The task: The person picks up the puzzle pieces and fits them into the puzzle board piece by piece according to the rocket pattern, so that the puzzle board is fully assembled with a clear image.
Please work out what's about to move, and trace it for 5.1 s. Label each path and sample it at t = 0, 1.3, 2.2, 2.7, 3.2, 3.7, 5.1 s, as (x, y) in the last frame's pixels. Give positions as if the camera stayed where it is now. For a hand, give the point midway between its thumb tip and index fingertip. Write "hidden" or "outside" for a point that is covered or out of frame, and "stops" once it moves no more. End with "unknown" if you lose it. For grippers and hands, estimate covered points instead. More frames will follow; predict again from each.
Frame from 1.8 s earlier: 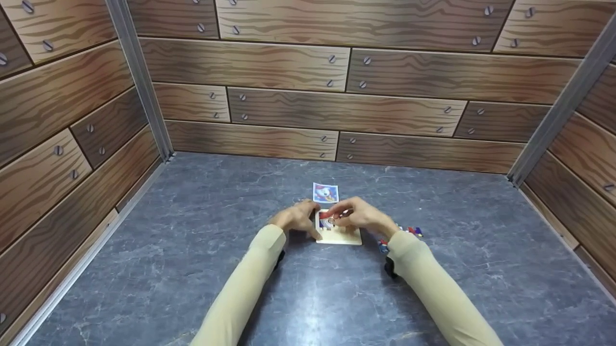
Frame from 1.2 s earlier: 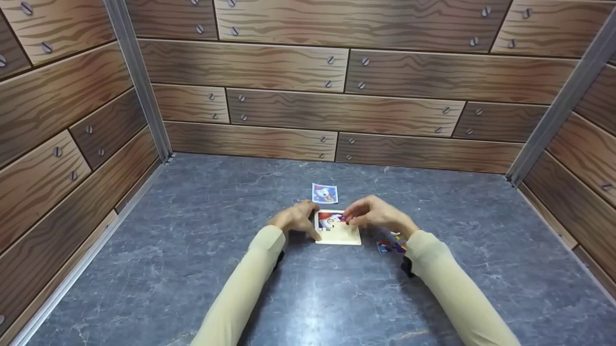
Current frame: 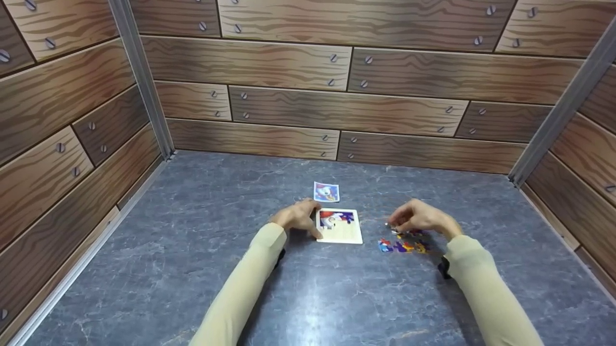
white, black and yellow puzzle piece: (397, 230) (394, 226) (383, 224) (368, 224) (354, 225) (341, 225) (337, 224)
right hand: (399, 230) (398, 232) (387, 224) (373, 224) (359, 226) (347, 225) (344, 231)

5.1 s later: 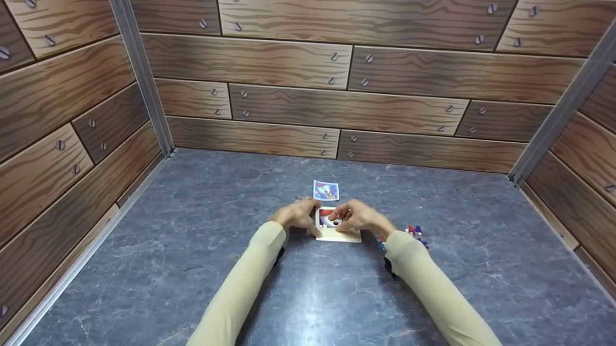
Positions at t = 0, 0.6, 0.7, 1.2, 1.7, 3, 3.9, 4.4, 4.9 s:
red and purple puzzle piece: (414, 230) (414, 230) (414, 230) (414, 230) (414, 230) (415, 230) (413, 226) (402, 225) (383, 224)
right hand: (343, 229) (346, 225) (347, 221) (356, 216) (374, 221) (418, 234) (419, 231) (409, 226) (389, 225)

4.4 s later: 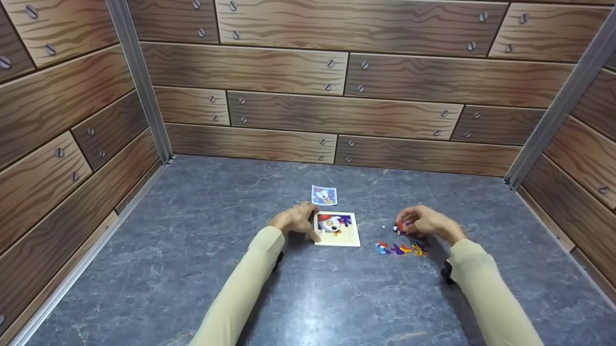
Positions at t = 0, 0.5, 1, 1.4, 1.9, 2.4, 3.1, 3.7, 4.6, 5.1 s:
red and purple puzzle piece: (400, 229) (381, 228) (367, 227) (356, 227) (349, 226) stops
right hand: (407, 230) (387, 229) (374, 230) (363, 229) (355, 228) (353, 228) (353, 230) (353, 230) (362, 226) (377, 239)

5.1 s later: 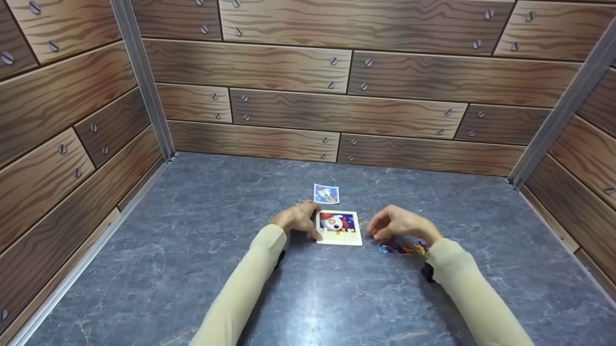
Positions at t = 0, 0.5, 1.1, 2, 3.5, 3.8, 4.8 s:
light blue and red puzzle piece: (386, 248) (384, 247) (383, 247) (368, 239) (326, 234) stops
right hand: (379, 238) (387, 248) (387, 251) (373, 237) (336, 233) (335, 234) (339, 230)

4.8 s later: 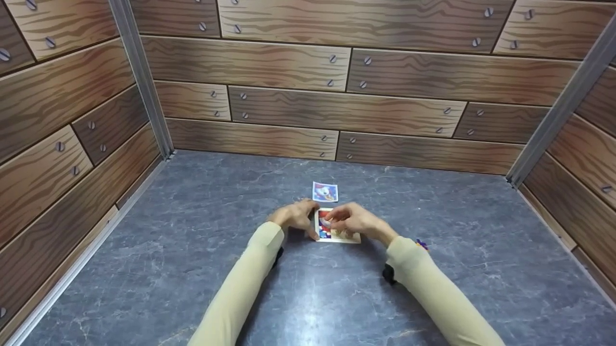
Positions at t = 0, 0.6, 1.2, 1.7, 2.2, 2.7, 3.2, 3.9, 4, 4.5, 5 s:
purple, orange and red puzzle piece: (402, 248) (402, 248) (402, 248) (400, 247) (400, 248) (395, 245) (380, 236) (359, 234) (357, 233) (347, 231) (338, 231)
right hand: (337, 228) (358, 233) (384, 243) (401, 248) (405, 251) (402, 249) (386, 242) (365, 232) (363, 232) (356, 232) (347, 234)

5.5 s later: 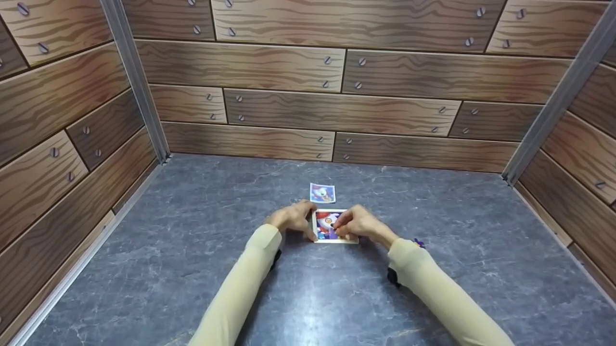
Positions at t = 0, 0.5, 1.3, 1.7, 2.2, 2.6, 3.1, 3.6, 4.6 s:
right hand: (344, 236) (342, 236) (346, 228) (362, 228) (386, 237) (400, 239) (414, 241) (422, 245) (422, 250)

